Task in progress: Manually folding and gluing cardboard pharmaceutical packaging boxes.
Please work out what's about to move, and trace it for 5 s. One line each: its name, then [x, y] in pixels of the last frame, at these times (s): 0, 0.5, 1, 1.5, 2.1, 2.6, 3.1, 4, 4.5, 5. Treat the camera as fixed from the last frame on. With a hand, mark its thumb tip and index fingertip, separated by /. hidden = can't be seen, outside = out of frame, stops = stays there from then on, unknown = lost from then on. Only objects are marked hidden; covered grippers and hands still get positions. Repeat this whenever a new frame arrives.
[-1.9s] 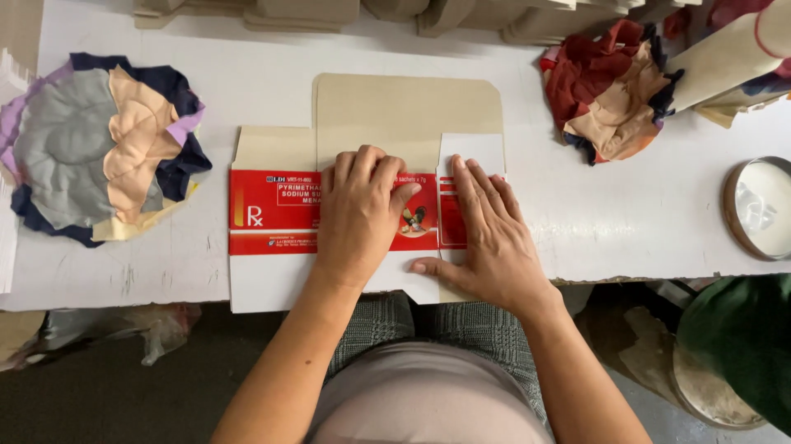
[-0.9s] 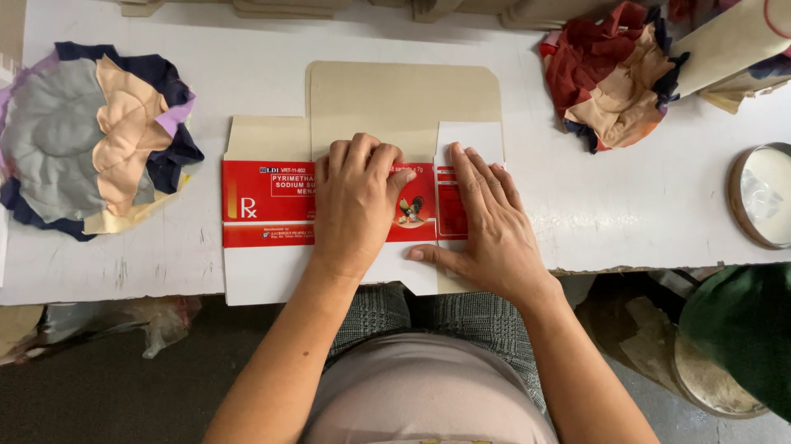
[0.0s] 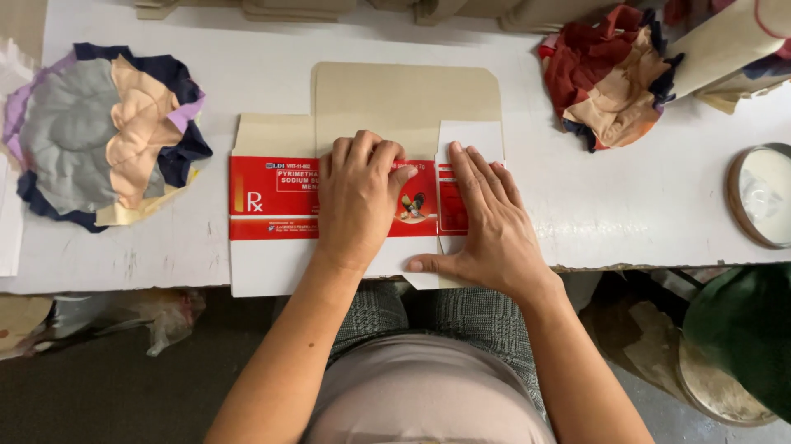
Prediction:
gray, peach and purple patchwork cloth pad: [107, 137] [107, 137] [107, 137] [107, 137] [288, 169] [360, 228] [253, 187] [161, 158] stops
red and white flat cardboard medicine box: hidden hidden hidden outside outside outside outside outside outside [397, 198]
left hand: [415, 172]/[398, 159] [416, 173]/[399, 160] [414, 173]/[398, 161] [409, 174]/[396, 164] [339, 160]/[348, 159] [430, 230]/[432, 200] [283, 200]/[309, 153] [453, 246]/[435, 174] [452, 245]/[431, 166] [328, 169]/[313, 114]
right hand: [407, 278]/[461, 146] [405, 277]/[460, 146] [405, 280]/[460, 150] [454, 205]/[467, 144] [459, 206]/[475, 146] [459, 210]/[472, 149] [425, 235]/[475, 147] [421, 263]/[454, 130] [478, 32]/outside [450, 223]/[477, 158]

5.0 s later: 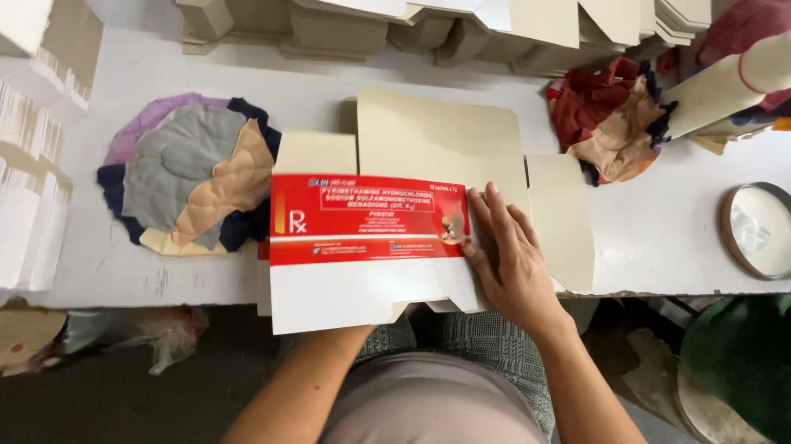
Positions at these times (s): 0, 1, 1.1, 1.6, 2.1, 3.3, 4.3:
left hand: [365, 186]/[350, 134] [378, 203]/[352, 183] [378, 205]/[352, 185] [391, 198]/[398, 160] [461, 196]/[437, 181] [451, 200]/[440, 184] [451, 198]/[437, 186]
right hand: [472, 241]/[500, 179] [441, 278]/[506, 177] [440, 280]/[507, 177] [440, 281]/[512, 177] [481, 240]/[518, 172] [458, 290]/[473, 233] [462, 315]/[478, 258]

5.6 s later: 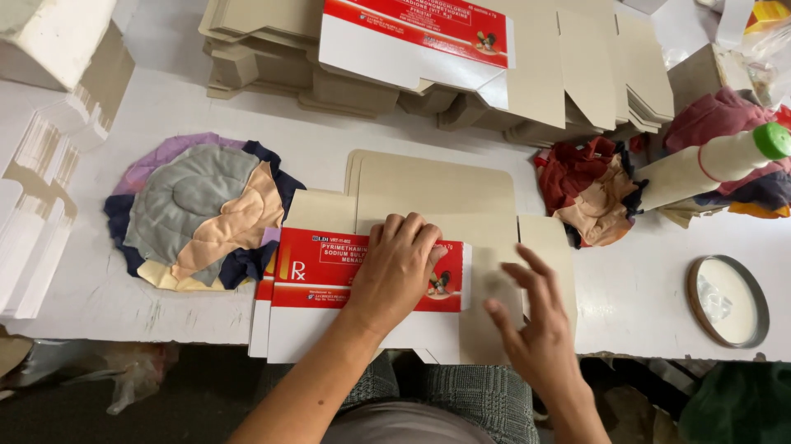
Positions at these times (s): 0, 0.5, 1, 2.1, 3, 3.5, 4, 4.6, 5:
gray, peach and purple patchwork cloth pad: [201, 212] [201, 212] [201, 212] [201, 212] [386, 282] [383, 333] [202, 183] stops
red and white flat cardboard medicine box: [418, 261] [417, 265] [401, 264] stops
red and white flat cardboard medicine box: [451, 43] [451, 43] [451, 43] [451, 43] [451, 43] [451, 43] [451, 43] [451, 43] [458, 92]
left hand: [443, 252]/[435, 239] [438, 250]/[433, 242] [438, 248]/[435, 241] [366, 222]/[362, 199] [450, 272]/[453, 246] [454, 348]/[445, 333] [345, 241]/[377, 199] [475, 307]/[466, 239] [470, 308]/[455, 237]
right hand: [486, 303]/[504, 268] [564, 306]/[602, 272] [491, 281]/[510, 235] [474, 277]/[492, 227] [476, 277]/[490, 229] [479, 276]/[492, 229] [438, 301]/[493, 224] [472, 223]/[515, 133] [500, 134]/[510, 83]

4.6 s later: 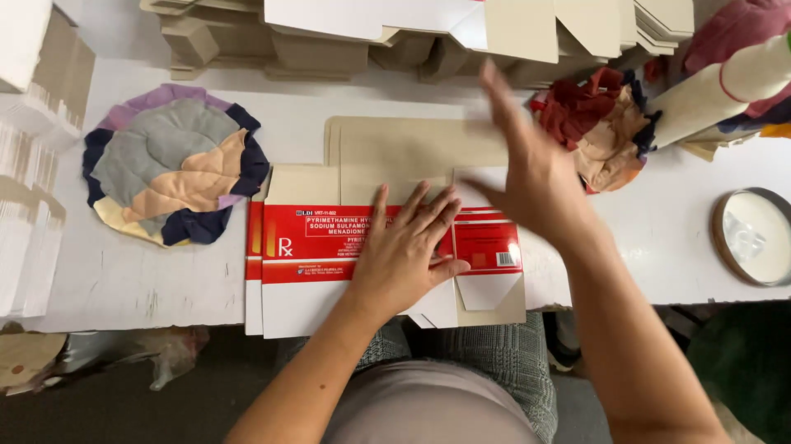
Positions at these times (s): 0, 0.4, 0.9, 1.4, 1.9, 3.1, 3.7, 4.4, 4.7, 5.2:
red and white flat cardboard medicine box: [414, 15] [422, 29] [412, 215] [426, 228] [422, 230] stops
left hand: [469, 271]/[457, 200] [465, 272]/[447, 198] [388, 217]/[372, 158] [353, 216]/[338, 198] [360, 225]/[340, 198] [441, 215]/[427, 190] [443, 216]/[424, 195] [457, 217]/[439, 203] stops
right hand: [459, 182]/[493, 73] [480, 77]/[478, 11] [464, 256]/[489, 190] [440, 294]/[485, 194] [437, 302]/[487, 191] [440, 293]/[491, 195] [697, 252]/[732, 242] [549, 268]/[578, 221] [458, 260]/[471, 211] [454, 283]/[470, 231]

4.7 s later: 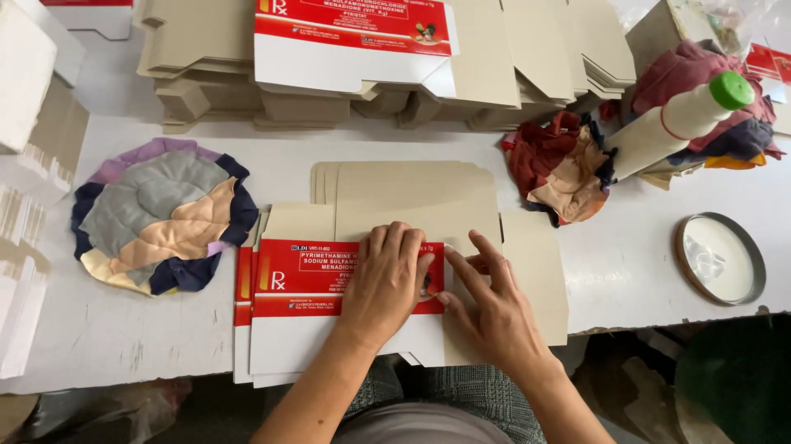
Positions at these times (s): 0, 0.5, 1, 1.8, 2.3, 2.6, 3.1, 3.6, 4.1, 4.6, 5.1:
red and white flat cardboard medicine box: [402, 265] [402, 265] [402, 265] [402, 265] [402, 265] [402, 265] [402, 265] [402, 265] [401, 264] [385, 266] [382, 265]
right hand: [441, 296]/[449, 248] [439, 319]/[450, 267] [440, 344]/[456, 287] [433, 361]/[445, 302] [439, 360]/[451, 306] [449, 361]/[455, 317] [463, 349]/[465, 315] [444, 291]/[451, 251] [540, 299]/[583, 266] [478, 270]/[507, 213] [447, 276]/[466, 224]

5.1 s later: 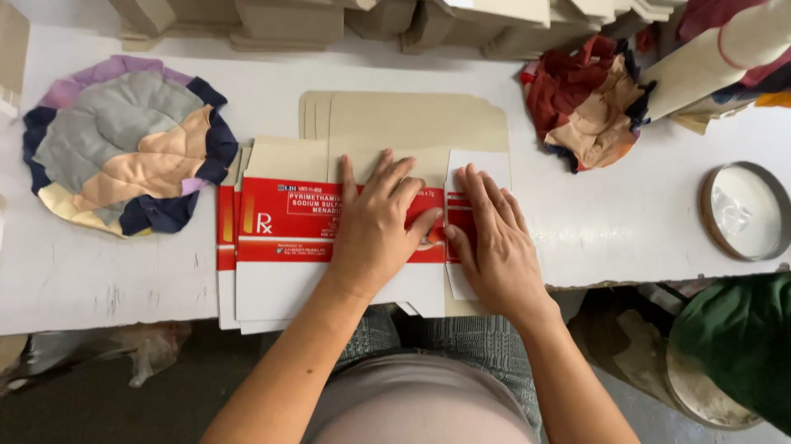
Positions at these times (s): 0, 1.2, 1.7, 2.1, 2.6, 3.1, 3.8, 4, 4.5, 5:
left hand: [438, 213]/[418, 186] [437, 209]/[417, 182] [436, 209]/[414, 182] [441, 211]/[442, 176] [461, 314]/[425, 312] [284, 220]/[291, 173] [334, 210]/[305, 159] [429, 222]/[407, 169] [452, 287]/[432, 255] [453, 271]/[433, 190]
right hand: [449, 226]/[473, 168] [415, 288]/[464, 174] [412, 285]/[463, 173] [447, 240]/[472, 174] [469, 229]/[478, 174] [420, 272]/[465, 169] [425, 256]/[463, 169] [459, 224]/[467, 169] [456, 228]/[468, 172] [451, 84]/outside

